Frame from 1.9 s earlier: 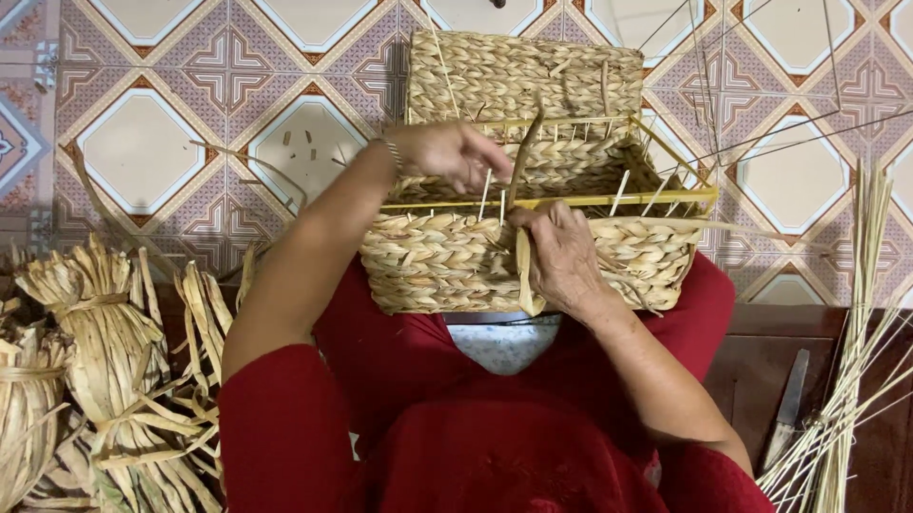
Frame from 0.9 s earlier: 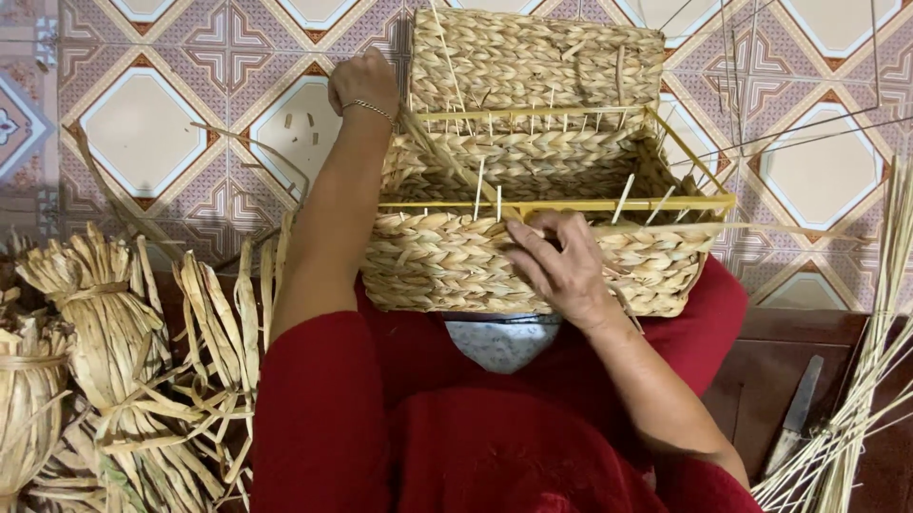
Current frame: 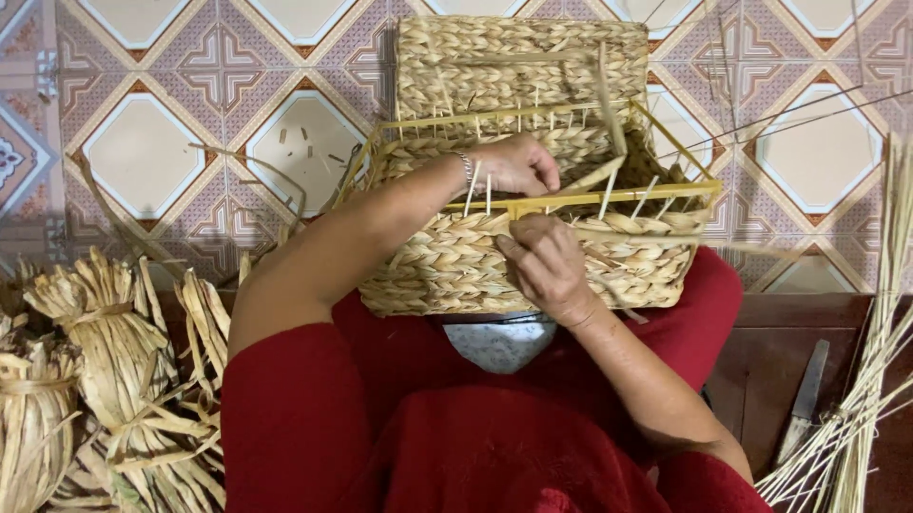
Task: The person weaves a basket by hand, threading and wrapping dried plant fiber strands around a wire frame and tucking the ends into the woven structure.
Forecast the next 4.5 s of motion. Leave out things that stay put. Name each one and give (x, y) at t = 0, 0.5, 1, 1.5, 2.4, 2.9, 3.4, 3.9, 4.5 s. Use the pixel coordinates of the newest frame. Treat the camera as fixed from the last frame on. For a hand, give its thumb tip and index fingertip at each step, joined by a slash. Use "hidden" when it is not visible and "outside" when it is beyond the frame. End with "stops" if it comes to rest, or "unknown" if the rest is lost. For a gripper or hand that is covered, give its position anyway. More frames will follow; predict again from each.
woven basket with yellow wire frame: (531, 214) (515, 223) (524, 235) (514, 228) (515, 219) (513, 219) (517, 225) (515, 219) (513, 214)
long dried fiber strand: (606, 164) (601, 148) (551, 132) (564, 234) (681, 255) (664, 217) (675, 255) (603, 276) (593, 268)
left hand: (550, 198)/(554, 193) (571, 178)/(555, 185) (447, 88)/(452, 81) (472, 218)/(494, 198) (515, 201)/(501, 207) (530, 194)/(526, 205) (520, 245)/(541, 209) (545, 224)/(536, 207) (513, 211)/(517, 212)
right hand: (501, 245)/(500, 233) (568, 223)/(576, 205) (589, 236)/(584, 227) (591, 232)/(597, 245) (712, 269)/(765, 289) (581, 272)/(587, 240) (589, 239)/(574, 232) (570, 223)/(591, 208) (557, 200)/(584, 191)

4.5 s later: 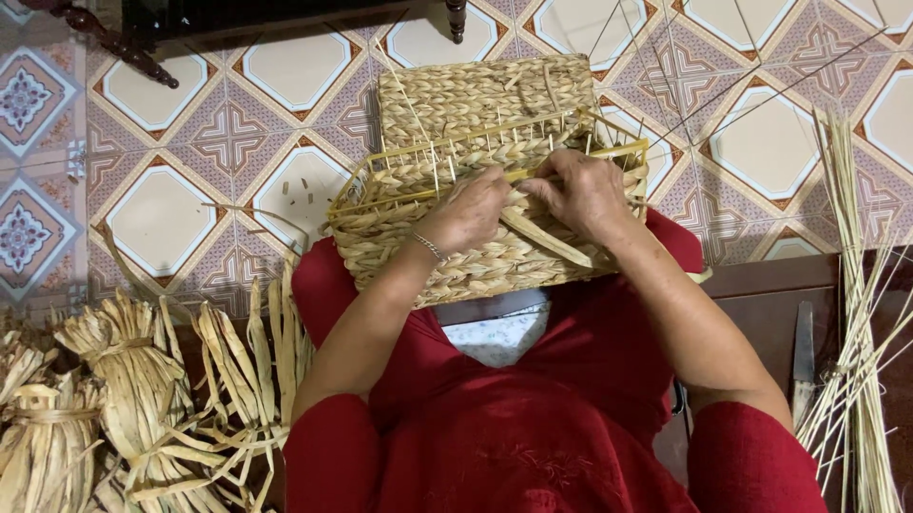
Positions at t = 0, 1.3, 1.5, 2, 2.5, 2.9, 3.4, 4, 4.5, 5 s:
long dried fiber strand: (571, 252) (601, 234) (602, 232) (650, 193) (650, 208) (652, 211) (671, 211) (688, 200) (681, 212) (696, 221)
left hand: (490, 209)/(494, 210) (498, 178)/(508, 163) (496, 180)/(514, 172) (524, 204)/(515, 205) (513, 196)/(503, 202) (510, 187)/(513, 173) (511, 187)/(519, 179) (526, 181)/(530, 177) (512, 182)/(529, 179) (526, 209)/(518, 201)
right hand: (520, 186)/(545, 176) (550, 200)/(564, 193) (545, 224)/(563, 216) (549, 177)/(568, 178) (551, 181)/(574, 180) (549, 176)/(569, 177) (542, 191)/(563, 173) (546, 183)/(555, 186) (547, 176)/(558, 181) (546, 184)/(559, 188)

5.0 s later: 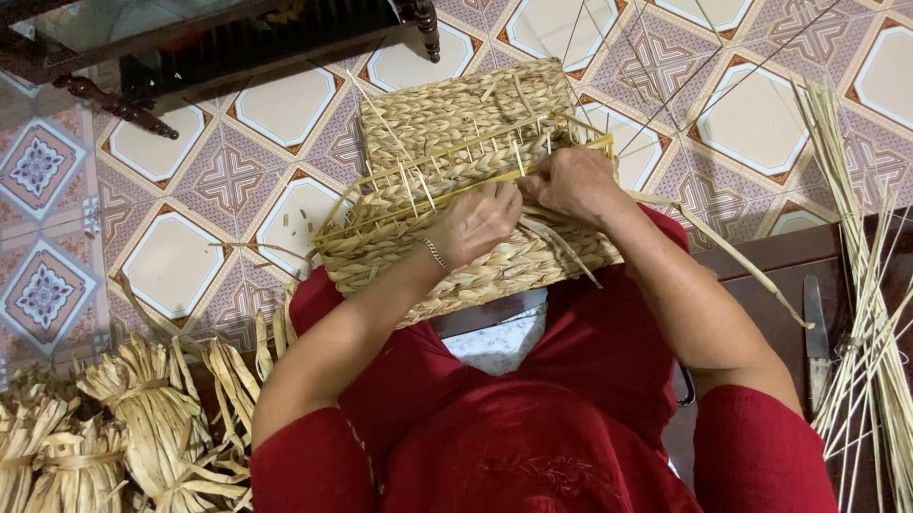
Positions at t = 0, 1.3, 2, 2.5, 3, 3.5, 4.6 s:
long dried fiber strand: (678, 207) (672, 212) (651, 203) (646, 196) (621, 241) (544, 216) (605, 248)
left hand: (507, 213)/(498, 206) (491, 194)/(496, 190) (486, 177)/(511, 160) (511, 220)/(536, 173) (525, 204)/(523, 169) (514, 195)/(505, 199) (388, 200)/(380, 176)
right hand: (524, 186)/(539, 189) (522, 193)/(541, 195) (558, 226)/(555, 208) (549, 201)/(534, 184) (542, 184)/(551, 196) (537, 188)/(563, 186) (585, 183)/(609, 188)

